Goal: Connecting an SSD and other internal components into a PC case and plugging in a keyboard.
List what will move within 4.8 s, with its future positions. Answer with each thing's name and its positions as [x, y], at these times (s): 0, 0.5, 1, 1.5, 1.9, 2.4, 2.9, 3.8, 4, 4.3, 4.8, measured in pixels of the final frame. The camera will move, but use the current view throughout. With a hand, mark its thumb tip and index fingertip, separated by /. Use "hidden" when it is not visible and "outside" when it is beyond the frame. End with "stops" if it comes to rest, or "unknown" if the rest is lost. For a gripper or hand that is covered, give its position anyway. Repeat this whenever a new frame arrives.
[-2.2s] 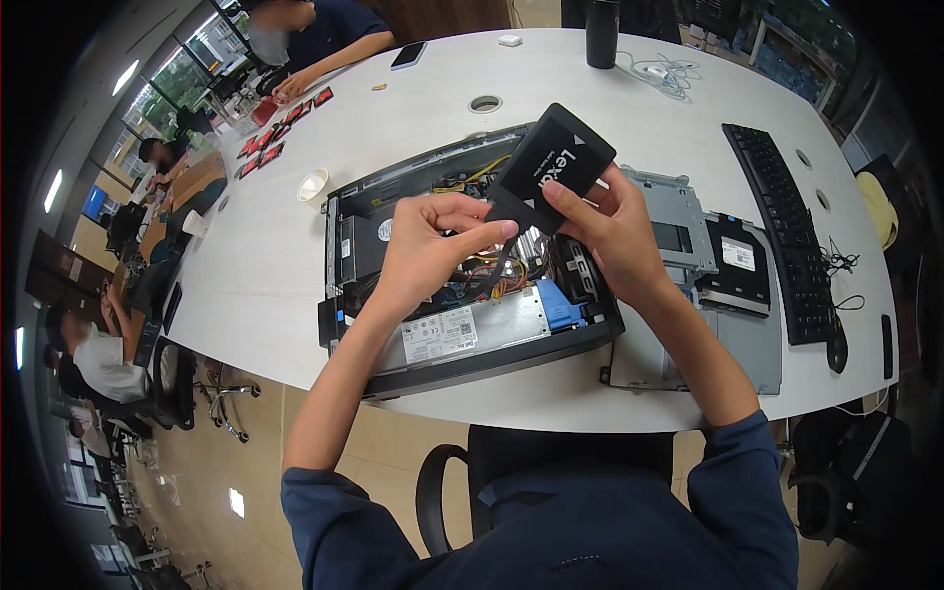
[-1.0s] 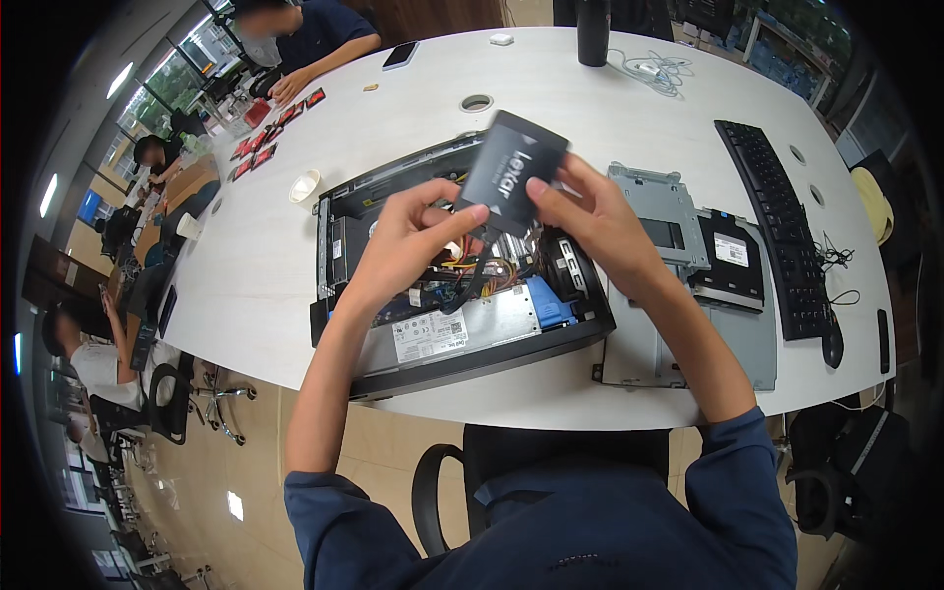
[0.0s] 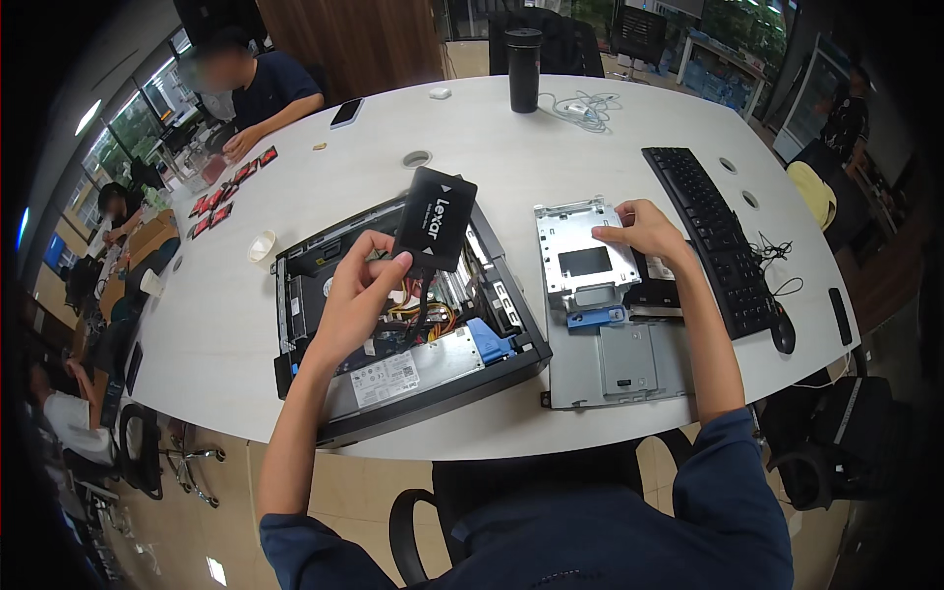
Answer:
black Lexar SSD: [435, 217] [438, 224] [445, 237] [442, 232] [445, 231] [430, 242] [404, 251] hidden hidden hidden hidden
silver metal drive cage: [584, 252] [588, 159] [509, 157] [456, 208] [458, 204] [436, 216] [409, 229] stops
left hand: [406, 258]/[402, 257] [411, 263]/[405, 262] [418, 271]/[411, 267] [407, 273]/[399, 277] [406, 283]/[404, 273] [399, 303]/[409, 250] [399, 248]/[403, 253] [390, 255]/[399, 267] [391, 259]/[401, 268] [394, 265]/[402, 268] [395, 260]/[410, 267]
right hand: [594, 239]/[617, 222] [627, 158]/[626, 149] [559, 157]/[567, 140] [512, 189]/[508, 176] [513, 182]/[499, 180] [487, 179]/[469, 176] [445, 186]/[427, 192] [393, 264]/[418, 268] [403, 260]/[423, 269] [405, 267]/[426, 277] [411, 265]/[431, 274]

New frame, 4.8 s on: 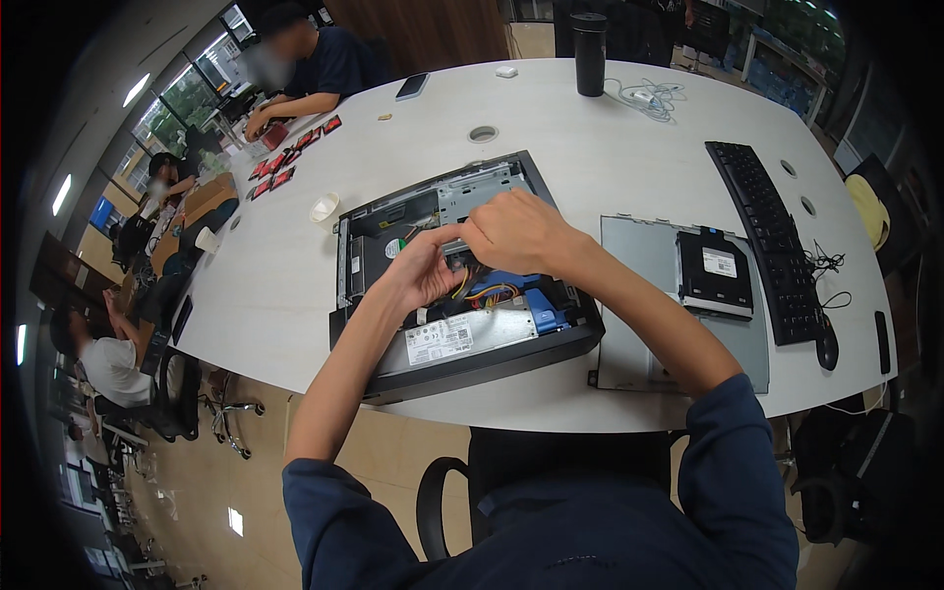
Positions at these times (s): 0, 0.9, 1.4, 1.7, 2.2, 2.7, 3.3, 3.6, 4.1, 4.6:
silver metal drive cage: [479, 201] [482, 165] [475, 176] [481, 205] [490, 199] [504, 193] [548, 204] stops
black slim optical drive: [715, 271] [715, 271] [715, 271] [715, 271] [715, 271] [715, 271] [715, 271] [714, 273] [718, 264] [708, 218]
left hand: [461, 227]/[475, 235] [459, 227]/[478, 237] [457, 216]/[475, 238] [468, 224]/[480, 247] [469, 249]/[472, 247] [468, 281]/[450, 248] [434, 272]/[438, 246] [411, 272]/[417, 245] [416, 296]/[417, 266] [463, 295]/[450, 237]
right hand: [477, 232]/[495, 243] [473, 240]/[493, 247] [471, 234]/[484, 225] [513, 212]/[521, 157] [520, 231]/[542, 163] [519, 234]/[544, 166] [634, 233]/[636, 206] [722, 319]/[725, 240] [735, 320]/[718, 233] [745, 274]/[703, 241]

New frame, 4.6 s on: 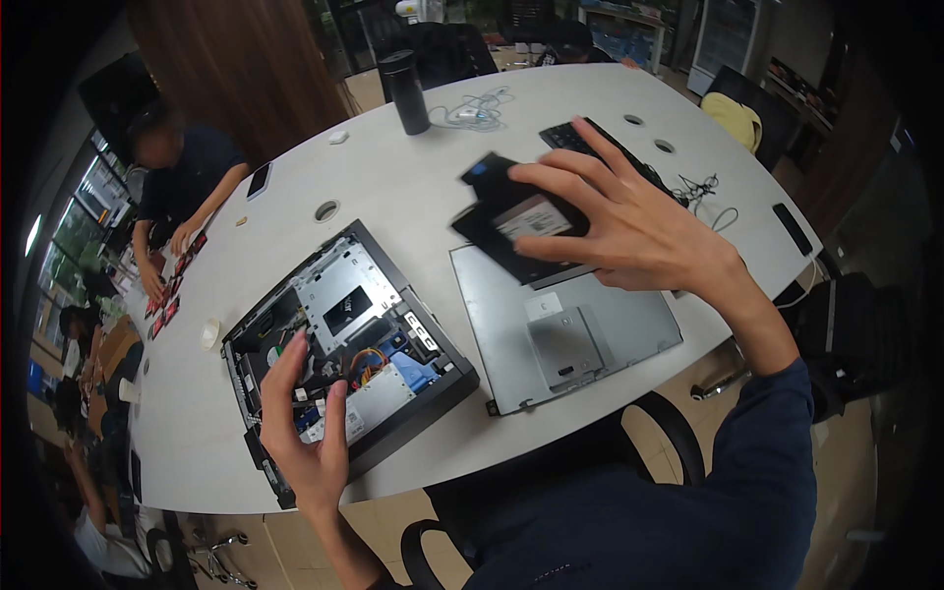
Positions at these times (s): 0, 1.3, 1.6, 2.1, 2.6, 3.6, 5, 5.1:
black slim optical drive: [528, 221] [318, 302] [319, 300] [326, 300] [326, 301] [323, 297] [348, 287] [350, 286]
left hand: [333, 386]/[298, 340] [304, 322]/[312, 330] [307, 316]/[312, 331] [312, 317]/[317, 328] [309, 337]/[285, 331] [303, 339]/[271, 320] [311, 321]/[295, 331] [311, 319]/[302, 339]
right hand: [600, 250]/[537, 243] [455, 286]/[420, 273] [394, 299]/[375, 287] [373, 317]/[356, 299] [371, 311]/[357, 295] [376, 308]/[357, 297] [388, 266]/[388, 229] [386, 261]/[390, 230]

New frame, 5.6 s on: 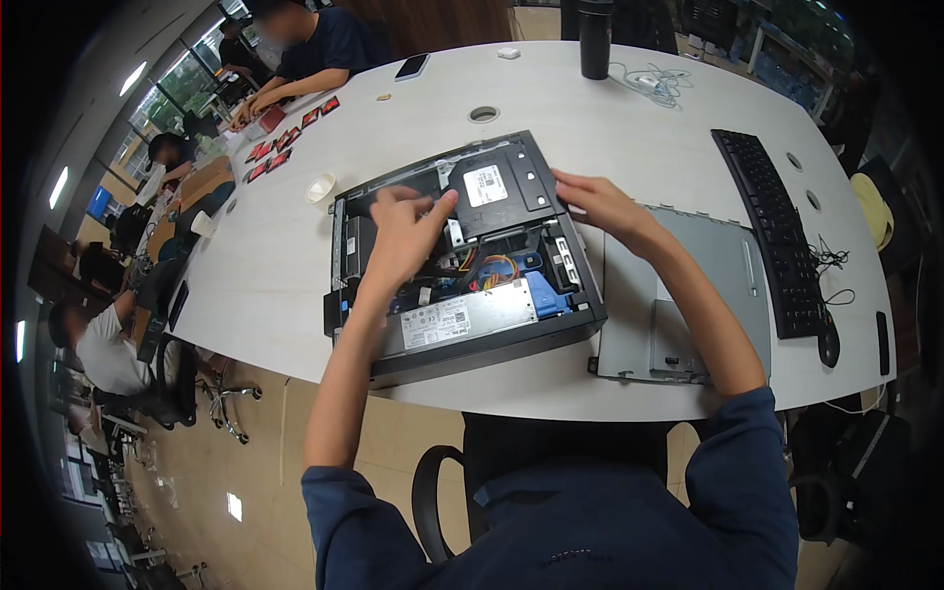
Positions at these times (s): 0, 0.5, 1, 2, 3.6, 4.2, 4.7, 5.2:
PC case side panel: [684, 296] [689, 299] [682, 345] [707, 121] [372, 208] [388, 226] [404, 225] [432, 239]
left hand: [445, 201]/[426, 207] [506, 360]/[487, 319] [503, 349]/[481, 315] [463, 355]/[449, 337] [464, 359]/[426, 334] [460, 365]/[441, 338] [450, 361]/[443, 331] [473, 365]/[446, 336]
right hand: [557, 186]/[551, 179] [671, 420]/[683, 361] [697, 432]/[693, 408] [798, 115]/[788, 39] [235, 138]/[216, 110] [272, 139]/[257, 119] [301, 112]/[307, 99] [367, 153]/[382, 135]

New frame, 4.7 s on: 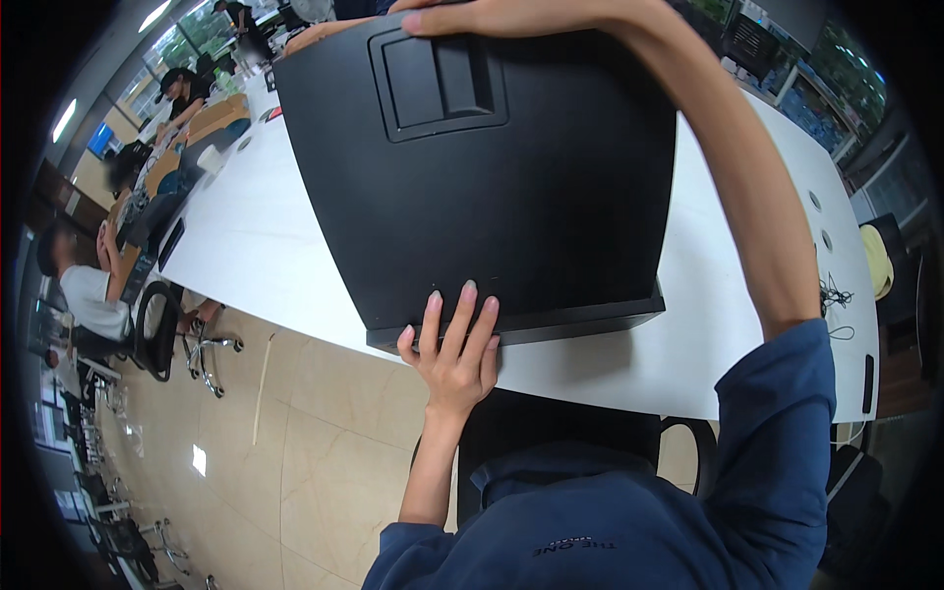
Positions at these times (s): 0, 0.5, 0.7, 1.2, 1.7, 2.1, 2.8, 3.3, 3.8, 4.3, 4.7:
PC case side panel: [494, 177] [499, 200] [499, 210] [503, 223] [510, 225] [522, 225] [514, 226] [514, 226] [499, 216] [499, 219] [508, 227]
black desktop PC case: [524, 324] [524, 324] [524, 324] [524, 324] [524, 324] [524, 324] [524, 324] [524, 324] [515, 225] [506, 230] [508, 217]
left hand: [494, 333]/[492, 300] [518, 339]/[497, 305] [516, 338]/[494, 303] [516, 341]/[493, 308] [499, 350]/[475, 316] [487, 353]/[460, 318] [495, 340]/[470, 304] [486, 339]/[475, 308] [341, 212]/[357, 206] [413, 181]/[403, 171] [411, 211]/[366, 133]
right hand: [421, 24]/[415, 18] [441, 98]/[453, 86] [445, 114]/[458, 103] [455, 140]/[460, 133] [447, 147]/[444, 132] [447, 151]/[442, 117] [526, 86]/[527, 78] [534, 148]/[536, 115] [591, 134]/[587, 139] [573, 114]/[567, 131] [623, 93]/[622, 102]

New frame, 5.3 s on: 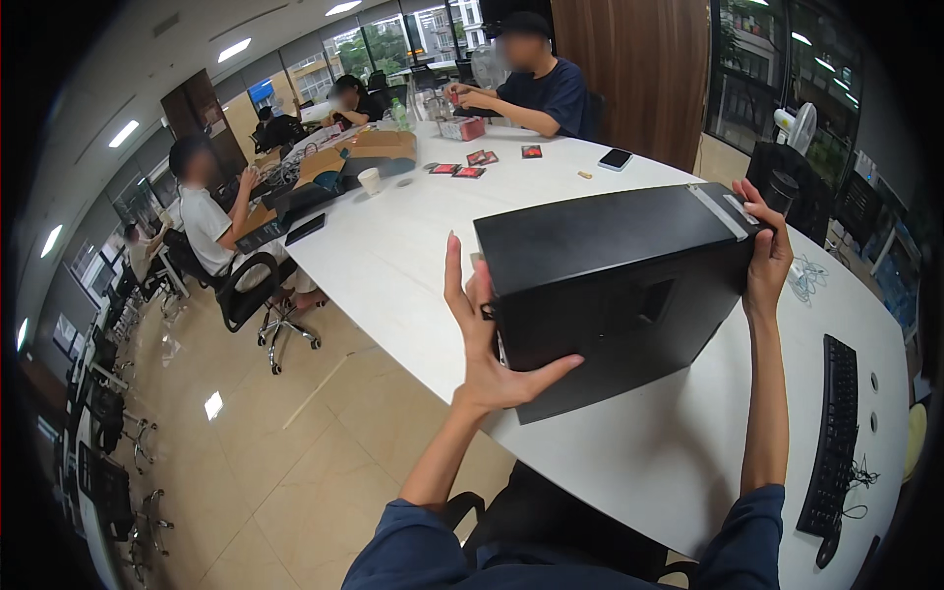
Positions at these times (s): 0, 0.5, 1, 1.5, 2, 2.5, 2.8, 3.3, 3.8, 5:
PC case side panel: [634, 336] [639, 287] [646, 280] [644, 302] [646, 316] [648, 301] stops
black desktop PC case: [617, 295] [596, 256] [598, 260] [595, 274] [598, 286] stops
black wired keyboard: [833, 435] [833, 435] [833, 435] [833, 435] [833, 435] [833, 435] [831, 435] [800, 428] [719, 486] [710, 489]
left hand: [584, 361]/[481, 250] [615, 327]/[546, 260] [630, 333]/[551, 266] [604, 398]/[540, 343] [627, 406]/[555, 362] [554, 442]/[534, 408] [544, 441]/[540, 419] stops
right hand: [763, 231]/[744, 205] [703, 157]/[687, 146] [686, 168]/[689, 165] [675, 223]/[673, 211] [666, 198]/[623, 196] [804, 387]/[830, 365] [813, 428]/[853, 394] [781, 463]/[821, 404] [719, 536]/[744, 462] [819, 476]/[821, 468]

